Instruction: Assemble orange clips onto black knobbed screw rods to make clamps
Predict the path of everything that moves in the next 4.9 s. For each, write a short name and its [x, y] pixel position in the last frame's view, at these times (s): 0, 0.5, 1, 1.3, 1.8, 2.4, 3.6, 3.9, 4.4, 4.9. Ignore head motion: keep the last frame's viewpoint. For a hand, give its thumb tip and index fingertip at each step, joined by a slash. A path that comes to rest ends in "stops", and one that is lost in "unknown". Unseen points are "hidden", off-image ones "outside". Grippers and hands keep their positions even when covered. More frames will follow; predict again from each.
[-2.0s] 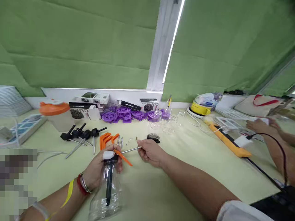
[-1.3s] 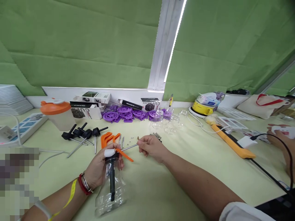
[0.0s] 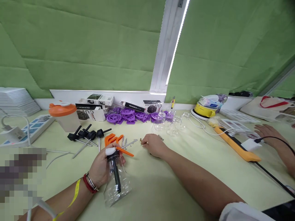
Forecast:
clear glass bottle: [116, 184] [118, 179] [117, 180] [118, 179] [117, 179] [118, 178] [115, 175] [115, 175] [110, 172] [111, 174]
black knob head with metal rod: [113, 155] [111, 154] [111, 153] [111, 153] [111, 153] [111, 152] [105, 151] [105, 151] [99, 147] [101, 149]
orange lever clip: [125, 152] [123, 150] [123, 149] [123, 149] [123, 149] [123, 149] [117, 146] [118, 146] [111, 141] [114, 143]
black plastic pump tube: [117, 177] [117, 174] [116, 174] [117, 174] [117, 174] [117, 173] [113, 171] [113, 171] [108, 165] [109, 169]
left hand: [117, 149]/[119, 147] [116, 147]/[117, 145] [116, 147]/[116, 144] [116, 147]/[117, 145] [116, 147]/[116, 144] [114, 146]/[116, 145] [109, 145]/[110, 143] [109, 145]/[110, 142] [100, 142]/[104, 139] [103, 142]/[106, 140]
right hand: [145, 145]/[142, 147] [141, 149]/[140, 138] [137, 144]/[137, 137] [149, 145]/[151, 137] [147, 143]/[147, 133] [146, 140]/[146, 131] [129, 134]/[135, 128] [129, 133]/[135, 127] [113, 149]/[111, 139] [111, 152]/[106, 141]

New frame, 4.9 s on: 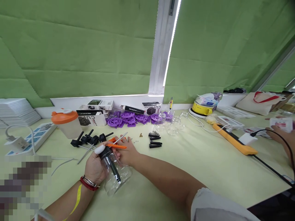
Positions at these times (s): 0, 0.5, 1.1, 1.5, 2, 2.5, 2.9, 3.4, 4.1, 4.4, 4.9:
clear glass bottle: [117, 176] [117, 175] [118, 178] [118, 181] [137, 166] [136, 160] [135, 156] [137, 155] [137, 157] [153, 137] [185, 128]
black knob head with metal rod: [106, 152] [106, 152] [108, 154] [109, 155] [116, 157] [118, 159] [118, 157] [117, 158] [118, 157] [112, 153] [117, 154]
orange lever clip: [118, 146] [118, 147] [120, 148] [121, 149] [125, 145] [123, 143] [119, 143] hidden hidden hidden hidden
black plastic pump tube: [115, 171] [115, 171] [117, 173] [116, 175] [131, 163] [130, 160] [132, 155] [132, 155] [133, 155] [126, 146] [132, 148]
left hand: [107, 146]/[110, 143] [108, 146]/[111, 144] [109, 147]/[113, 145] [111, 147]/[115, 146] [116, 147]/[120, 147] [119, 147]/[120, 156] [118, 146]/[120, 152] [118, 147]/[119, 153] [117, 147]/[119, 152] [110, 143]/[113, 150] [118, 145]/[119, 150]
right hand: [114, 155]/[109, 145] [112, 149]/[113, 134] [114, 155]/[108, 140] [132, 138]/[128, 143] [144, 174]/[139, 153] [145, 174]/[136, 155] [146, 172]/[140, 144] [151, 145]/[144, 137] [147, 167]/[139, 151] [162, 142]/[153, 136] [182, 134]/[193, 130]

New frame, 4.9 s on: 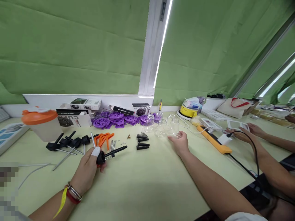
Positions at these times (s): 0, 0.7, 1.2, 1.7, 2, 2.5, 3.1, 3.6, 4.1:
clear glass bottle: [172, 130] [171, 137] stops
black knob head with metal rod: [100, 158] [105, 165] [111, 158] [111, 156] [112, 154] [112, 153] [112, 153] [112, 152] [109, 152]
orange lever clip: hidden [110, 149] [117, 173] [118, 167] [120, 165] [119, 163] [119, 162] [119, 162] [116, 162]
black plastic pump tube: [117, 151] [122, 162] [125, 153] [124, 152] [124, 151] stops
left hand: [102, 148]/[104, 154] [109, 154]/[110, 162] [112, 164]/[110, 147] [116, 157]/[117, 153] [117, 154]/[118, 152] [116, 152]/[116, 157] [117, 152]/[116, 156] [117, 151]/[116, 155] [114, 151]/[113, 151]
right hand: [169, 136]/[179, 132] [138, 163]/[130, 158] [129, 152]/[125, 157] [127, 154]/[124, 150] [126, 153]/[123, 150] [126, 152]/[124, 148] stops

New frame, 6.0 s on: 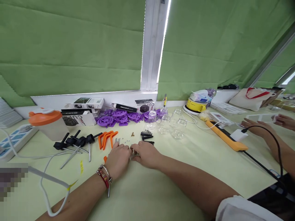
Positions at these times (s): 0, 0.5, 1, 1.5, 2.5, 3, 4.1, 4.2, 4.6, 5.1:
left hand: [126, 154]/[129, 160] [135, 159]/[139, 160] [135, 160]/[139, 162] [135, 161]/[139, 164] [135, 162]/[138, 164] [139, 164]/[143, 159] [148, 167]/[149, 157] stops
right hand: [133, 158]/[132, 152] [143, 130]/[140, 127] [141, 130]/[140, 127] [141, 130]/[140, 127] [146, 132]/[144, 130] [152, 131]/[152, 131] [137, 131]/[136, 132] [137, 131]/[135, 133] [141, 129]/[139, 132] [140, 131]/[140, 131]

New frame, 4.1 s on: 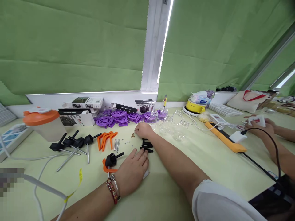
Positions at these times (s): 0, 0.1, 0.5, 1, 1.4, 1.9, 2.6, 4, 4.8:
orange lever clip: [106, 168] [106, 168] [106, 168] [106, 168] [106, 168] [106, 168] [106, 168] [106, 168] [113, 171]
left hand: [149, 169]/[149, 159] [148, 170]/[149, 159] [147, 170]/[148, 160] [147, 170]/[149, 161] [144, 171]/[148, 161] [147, 170]/[148, 162] [147, 171]/[148, 163] [144, 173]/[148, 167] [111, 153]/[105, 155]
right hand: [137, 132]/[136, 133] [137, 132]/[135, 133] [141, 130]/[139, 133] [140, 132]/[140, 132] [142, 132]/[141, 133] [141, 133]/[141, 130] [146, 132]/[146, 133] [138, 143]/[139, 132] [141, 141]/[141, 130]

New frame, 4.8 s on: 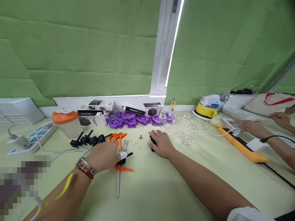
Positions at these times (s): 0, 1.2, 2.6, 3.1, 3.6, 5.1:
black knob head with metal rod: [121, 160] [137, 157] [135, 129] [113, 123] [89, 134] [103, 130]
orange lever clip: [124, 169] [141, 151] [120, 141] [118, 146] stops
left hand: [122, 152]/[116, 153] [132, 163]/[142, 148] [117, 139]/[118, 131] [108, 135]/[110, 123] [93, 139]/[92, 136] [106, 133]/[105, 125]
right hand: [149, 143]/[149, 132] [137, 146]/[139, 152] [138, 131]/[137, 133] [134, 134]/[132, 133] [123, 157]/[120, 158] [137, 156]/[135, 161]

